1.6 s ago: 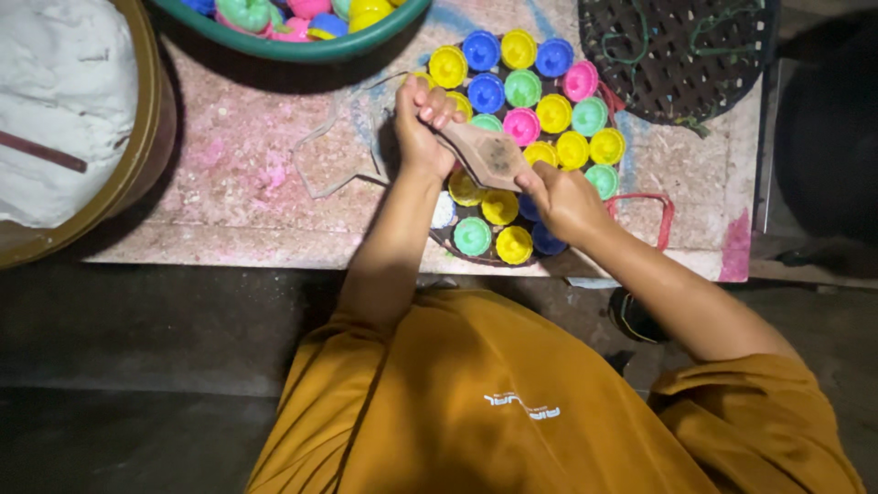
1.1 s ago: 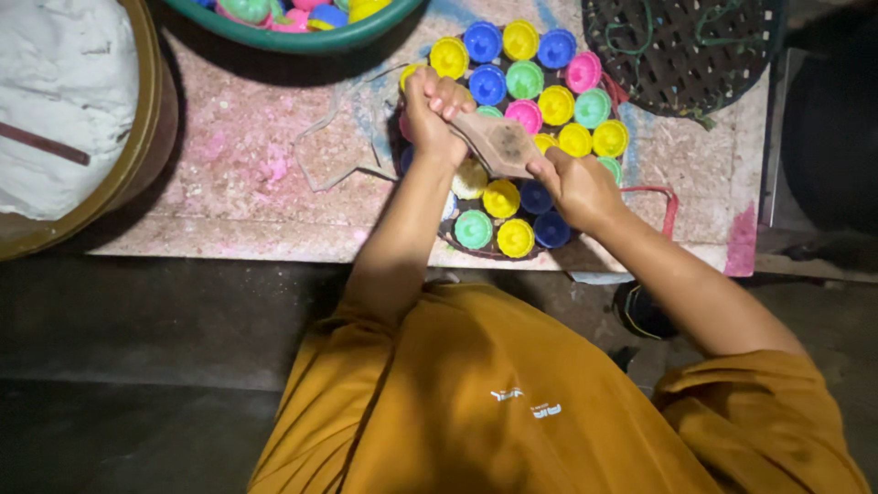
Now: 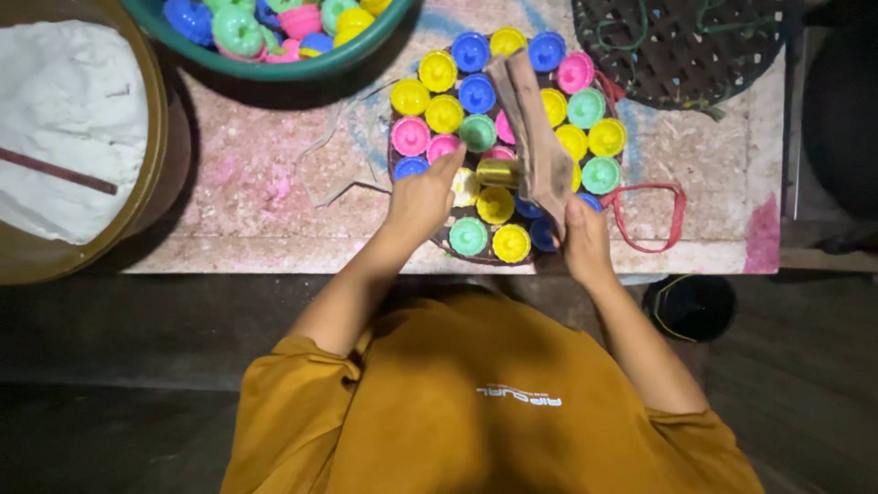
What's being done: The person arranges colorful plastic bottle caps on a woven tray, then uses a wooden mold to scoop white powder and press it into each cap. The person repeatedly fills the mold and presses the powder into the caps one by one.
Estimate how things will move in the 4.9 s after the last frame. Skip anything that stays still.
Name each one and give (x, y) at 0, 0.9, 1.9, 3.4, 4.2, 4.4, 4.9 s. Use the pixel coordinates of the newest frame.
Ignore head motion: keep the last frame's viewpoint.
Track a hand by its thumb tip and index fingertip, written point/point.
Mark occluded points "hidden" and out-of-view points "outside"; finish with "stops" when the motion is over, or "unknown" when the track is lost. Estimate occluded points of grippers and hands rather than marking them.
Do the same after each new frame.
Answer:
wooden press handle with white plunger: (542, 148) (612, 154) outside outside outside outside outside
wooden press handle with brass barrel: (516, 165) (580, 169) outside outside outside outside outside
reddish-brown dough spatula: (49, 169) (49, 169) (49, 169) (16, 190) (22, 177) (18, 195) outside
left hand: (446, 195)/(458, 150) (453, 214)/(467, 178) outside outside outside outside outside
right hand: (574, 202)/(551, 216) (622, 222)/(589, 221) outside outside outside outside outside

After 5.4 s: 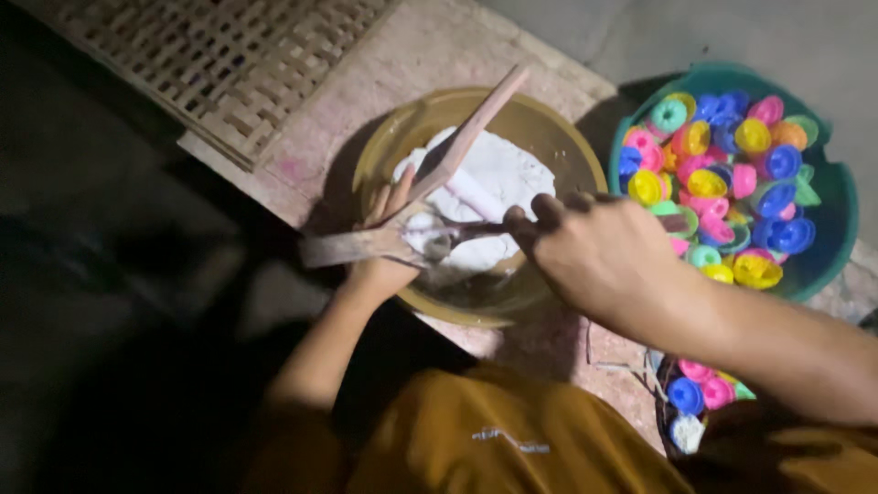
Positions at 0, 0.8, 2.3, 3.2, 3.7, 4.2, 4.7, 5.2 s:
wooden press handle with white plunger: (453, 154) (448, 154) (480, 102) outside outside outside outside outside
wooden press handle with brass barrel: (405, 239) (404, 242) (409, 207) (809, 434) outside (877, 491) (859, 485) (876, 484)
reddish-brown dough spatula: (491, 229) (477, 233) (652, 289) stops
left hand: (433, 240)/(416, 195) (441, 241)/(434, 215) (428, 226)/(449, 233) outside outside outside (859, 379)/(874, 394) outside
right hand: (568, 256)/(555, 237) (515, 262)/(522, 265) (509, 181)/(512, 116) outside outside outside outside outside

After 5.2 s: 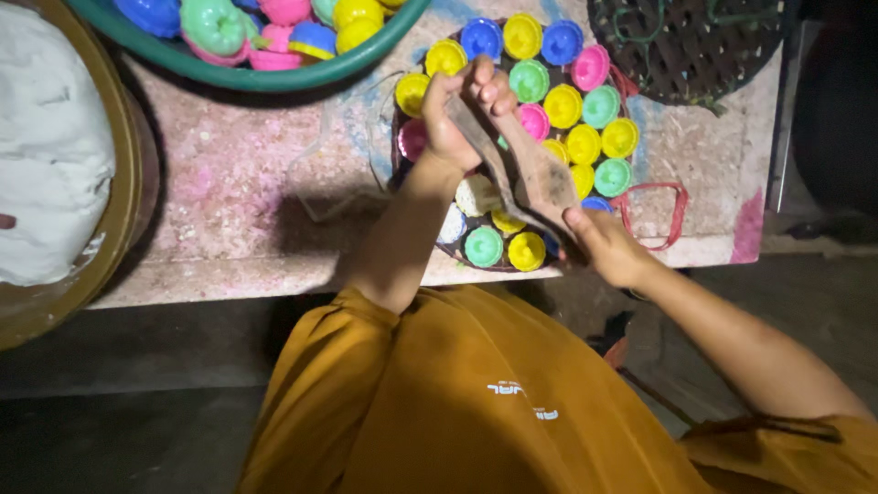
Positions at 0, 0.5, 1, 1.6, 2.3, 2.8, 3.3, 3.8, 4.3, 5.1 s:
wooden press handle with white plunger: (538, 172) (536, 162) (559, 186) (571, 152) (572, 137) (573, 134) (576, 130) (607, 112) (487, 347) (160, 492)
wooden press handle with brass barrel: (503, 189) (496, 171) (517, 199) (538, 161) (538, 145) (541, 143) (544, 134) (573, 115) (408, 209) outside
left hand: (456, 69)/(476, 77) (463, 136)/(482, 150) (455, 75)/(528, 62) (490, 43)/(507, 64) (500, 30)/(512, 51) (502, 24)/(514, 43) (501, 27)/(541, 48) (483, 160)/(514, 122) (558, 390)/(579, 366) outside
right hand: (570, 209)/(565, 243) (570, 211)/(554, 232) (600, 215)/(562, 248) (599, 182)/(594, 215) (602, 171)/(600, 195) (601, 167)/(597, 196) (611, 166)/(609, 198) (626, 162)/(606, 189) (592, 401)/(672, 314) (196, 452)/(161, 431)

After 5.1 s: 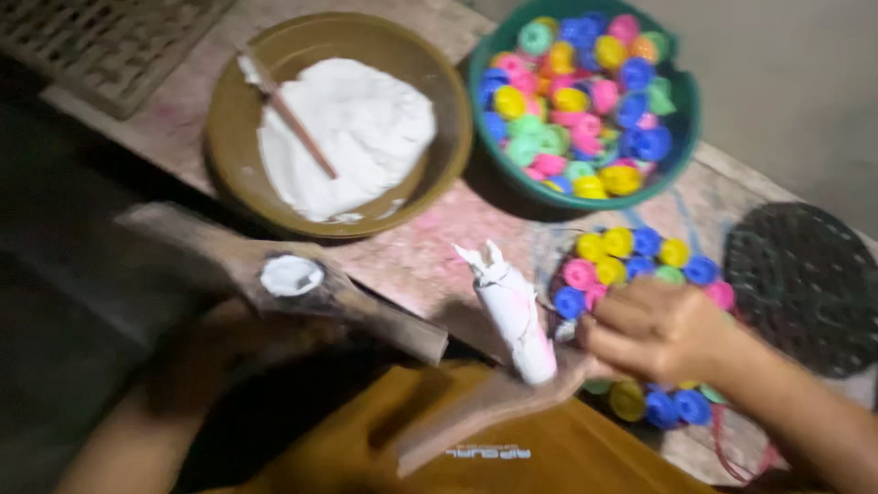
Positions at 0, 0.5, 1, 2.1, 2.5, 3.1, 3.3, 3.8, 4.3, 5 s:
wooden press handle with white plunger: (521, 373) (63, 54) (163, 73) (266, 65) (261, 77) (225, 63) (250, 65) (182, 17) outside (332, 50)
wooden press handle with brass barrel: (292, 277) (100, 165) (180, 151) (236, 136) (226, 143) (197, 148) (213, 149) (173, 119) (179, 89) (277, 136)
reddish-brown dough spatula: (291, 121) (291, 121) (306, 112) (349, 137) (336, 155) (306, 121) (324, 154) (257, 90) (284, 88) (288, 144)
left hand: (429, 404)/(429, 390) (147, 164)/(161, 168) (219, 154)/(211, 139) (278, 146)/(256, 97) (265, 146)/(243, 106) (226, 133)/(188, 77) (240, 130)/(214, 76) (222, 105)/(189, 58) (208, 78)/(168, 41) (284, 169)/(337, 166)
right hand: (583, 353)/(591, 323) (229, 112)/(229, 84) (285, 113)/(300, 119) (329, 125)/(338, 120) (330, 148)/(323, 128) (304, 99)/(287, 69) (314, 156)/(327, 159) (248, 107)/(209, 58) (258, 107)/(241, 63) (375, 69)/(319, 12)

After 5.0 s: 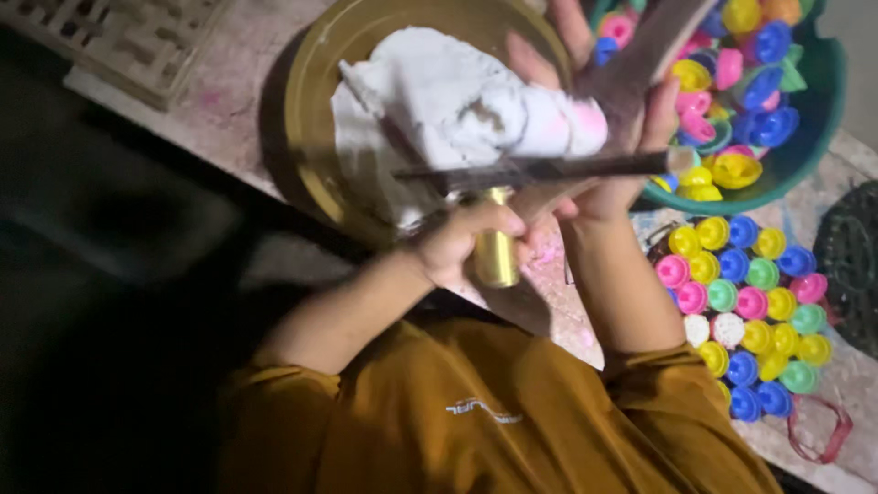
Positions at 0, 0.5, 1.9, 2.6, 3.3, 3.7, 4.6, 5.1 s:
wooden press handle with white plunger: (610, 103) (864, 436) outside (845, 441) (842, 435) (851, 427) (840, 423) (866, 422)
wooden press handle with brass barrel: (497, 185) (620, 324) (863, 473) (797, 438) (796, 429) (805, 423) (795, 413) (821, 399)
reddish-brown dough spatula: (433, 151) (442, 186) stops
left hand: (512, 227)/(558, 218) (650, 349)/(644, 311) (873, 363)/outside (781, 331)/(800, 338) (794, 322)/(808, 334) (811, 314)/(825, 327) (759, 323)/(776, 352) (784, 403)/(774, 354)
right hand: (665, 127)/(608, 59) (827, 450)/outside outside (869, 486)/outside (857, 481)/outside (868, 473)/outside outside outside/(841, 489)

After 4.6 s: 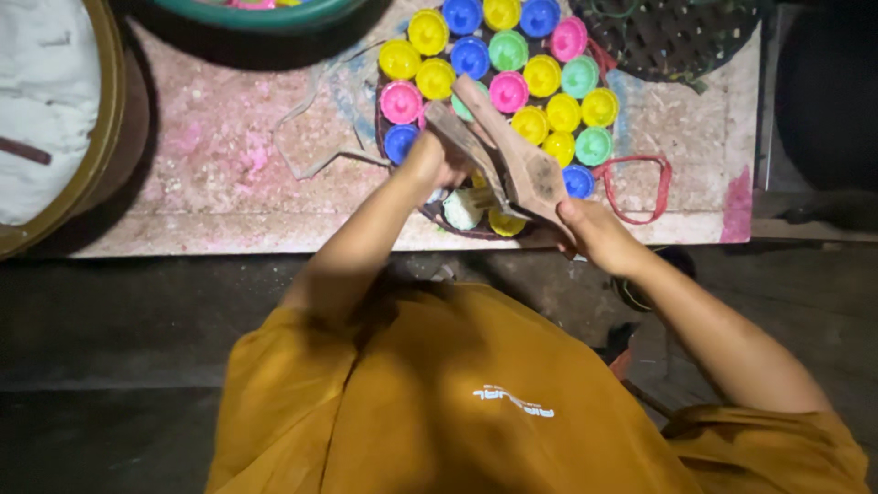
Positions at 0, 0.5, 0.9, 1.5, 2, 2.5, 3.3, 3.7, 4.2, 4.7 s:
wooden press handle with white plunger: (530, 167) (556, 151) (538, 152) (521, 146) (522, 137) (523, 129) (539, 121) (599, 110) (459, 245) (188, 462)
wooden press handle with brass barrel: (494, 181) (517, 151) (507, 172) (501, 166) (503, 158) (501, 147) (513, 126) (569, 117) (432, 227) (193, 419)
left hand: (442, 105)/(485, 122) (453, 186)/(444, 137) (423, 60)/(457, 83) (427, 66)/(440, 83) (438, 57)/(446, 75) (441, 39)/(448, 58) (477, 124)/(490, 120) (449, 166)/(476, 136) (494, 256)/(524, 211) (211, 384)/(233, 363)
right hand: (566, 202)/(559, 235) (587, 195)/(563, 221) (575, 174)/(575, 212) (550, 172)/(557, 190) (555, 163)/(565, 181) (556, 155)/(566, 178) (574, 155)/(575, 182) (618, 164)/(594, 184) (535, 297)/(562, 242) (203, 488)/(229, 385)

